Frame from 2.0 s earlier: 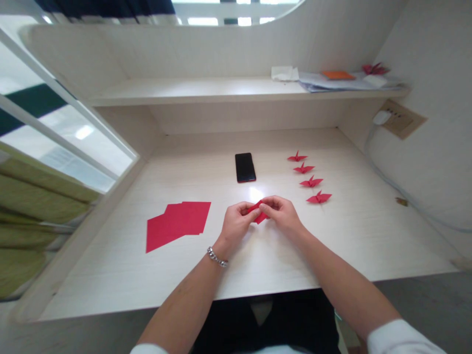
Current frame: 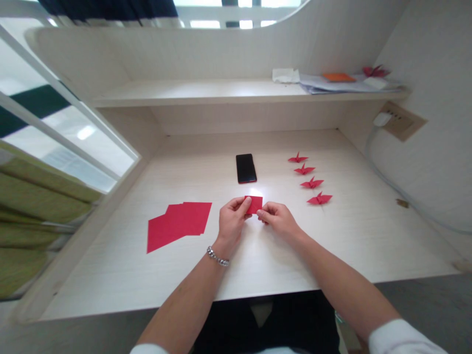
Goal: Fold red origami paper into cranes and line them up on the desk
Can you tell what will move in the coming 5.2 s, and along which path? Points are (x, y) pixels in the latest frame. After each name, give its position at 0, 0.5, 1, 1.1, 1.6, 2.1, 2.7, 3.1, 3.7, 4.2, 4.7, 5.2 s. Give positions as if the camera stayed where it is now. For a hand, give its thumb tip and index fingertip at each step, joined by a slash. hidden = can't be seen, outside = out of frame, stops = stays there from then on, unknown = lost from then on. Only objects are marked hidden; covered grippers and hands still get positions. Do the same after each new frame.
folded red origami paper: (254, 205) (258, 203) (262, 206) (262, 206) (263, 207) (259, 212) (261, 219) stops
left hand: (251, 200)/(251, 199) (262, 209)/(260, 207) (264, 210)/(264, 208) (263, 209)/(264, 207) (264, 211)/(264, 212) (257, 206)/(257, 207) (259, 214)/(258, 212) (255, 212)/(256, 210) (256, 215)/(257, 211) (257, 215)/(259, 214) (257, 213)/(258, 211) (256, 213)/(257, 209)
right hand: (257, 212)/(261, 219) (263, 204)/(265, 210) (266, 200)/(268, 206) (266, 201)/(268, 207) (268, 199)/(267, 208) (262, 208)/(263, 210) (262, 215)/(260, 212) (262, 215)/(261, 209) (263, 217)/(259, 210) (265, 209)/(261, 213) (262, 215)/(258, 213) (262, 216)/(258, 214)

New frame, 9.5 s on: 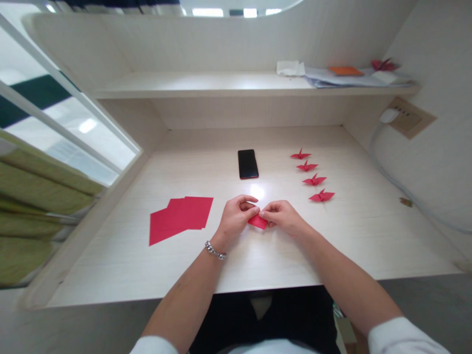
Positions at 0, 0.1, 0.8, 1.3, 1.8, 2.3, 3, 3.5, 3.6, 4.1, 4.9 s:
folded red origami paper: (257, 220) (257, 220) (257, 220) (255, 218) (253, 215) (252, 214) (256, 215) (258, 218) (255, 216) (251, 212) (254, 201)
left hand: (261, 210)/(257, 202) (261, 210)/(257, 203) (260, 209)/(254, 200) (257, 207)/(250, 199) (255, 205)/(247, 198) (254, 203)/(245, 196) (255, 200)/(253, 194) (260, 207)/(252, 199) (258, 206)/(248, 198) (250, 202)/(241, 196) (262, 205)/(256, 199)
right hand: (258, 214)/(261, 219) (259, 214)/(261, 219) (259, 215)/(260, 219) (260, 216)/(262, 220) (261, 215)/(260, 219) (262, 211)/(262, 215) (260, 212)/(263, 217) (260, 212)/(263, 217) (261, 213)/(263, 218) (261, 212)/(263, 217) (264, 204)/(265, 210)

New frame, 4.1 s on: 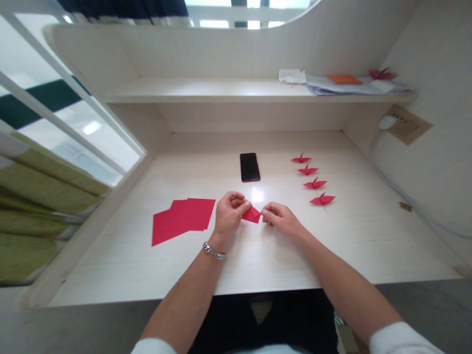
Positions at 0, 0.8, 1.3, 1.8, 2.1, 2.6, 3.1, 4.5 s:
folded red origami paper: (252, 214) (255, 203) (261, 208) (260, 213) (260, 214) (261, 215) stops
left hand: (252, 204)/(243, 199) (263, 208)/(257, 202) (265, 212)/(262, 209) (264, 212)/(262, 209) (263, 212)/(262, 209) (264, 214)/(266, 213) (264, 213)/(264, 216) (266, 211)/(265, 209)
right hand: (262, 214)/(264, 219) (265, 207)/(266, 213) (266, 208)/(268, 209) (266, 212)/(267, 210) (268, 210)/(267, 207) (269, 212)/(268, 208) (270, 210)/(269, 207) (265, 212)/(263, 213)

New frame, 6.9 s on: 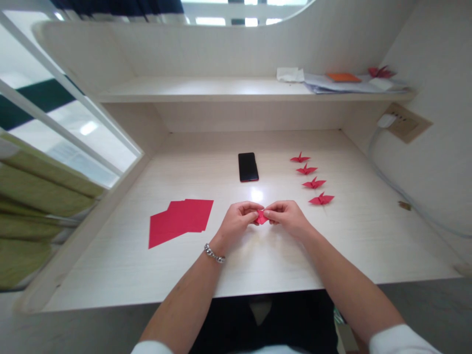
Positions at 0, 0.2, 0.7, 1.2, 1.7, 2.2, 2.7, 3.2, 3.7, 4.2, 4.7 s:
left hand: (262, 214)/(264, 210) (262, 215)/(263, 211) (260, 211)/(262, 208) (265, 213)/(262, 206) (263, 211)/(259, 206) stops
right hand: (265, 214)/(263, 214) (264, 215)/(263, 216) (265, 213)/(263, 213) (263, 214)/(261, 215) (267, 208)/(267, 204) (268, 209)/(269, 205) stops

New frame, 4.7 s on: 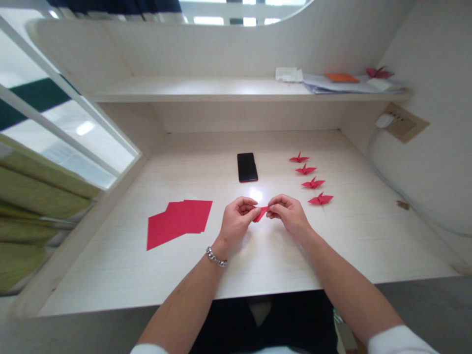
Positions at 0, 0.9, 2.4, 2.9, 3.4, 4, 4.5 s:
folded red origami paper: (260, 213) (260, 216) (257, 211) (266, 223) (267, 219) (264, 207) (262, 207)
left hand: (262, 210)/(257, 205) (263, 212)/(258, 207) (258, 209)/(257, 213) (261, 222)/(265, 225) (269, 224)/(271, 215) (260, 206)/(262, 203) (265, 213)/(262, 200)
right hand: (270, 208)/(270, 206) (264, 211)/(265, 212) (277, 210)/(276, 213) (274, 216)/(274, 220) (272, 212)/(273, 214) (259, 218)/(266, 193) (265, 209)/(263, 194)

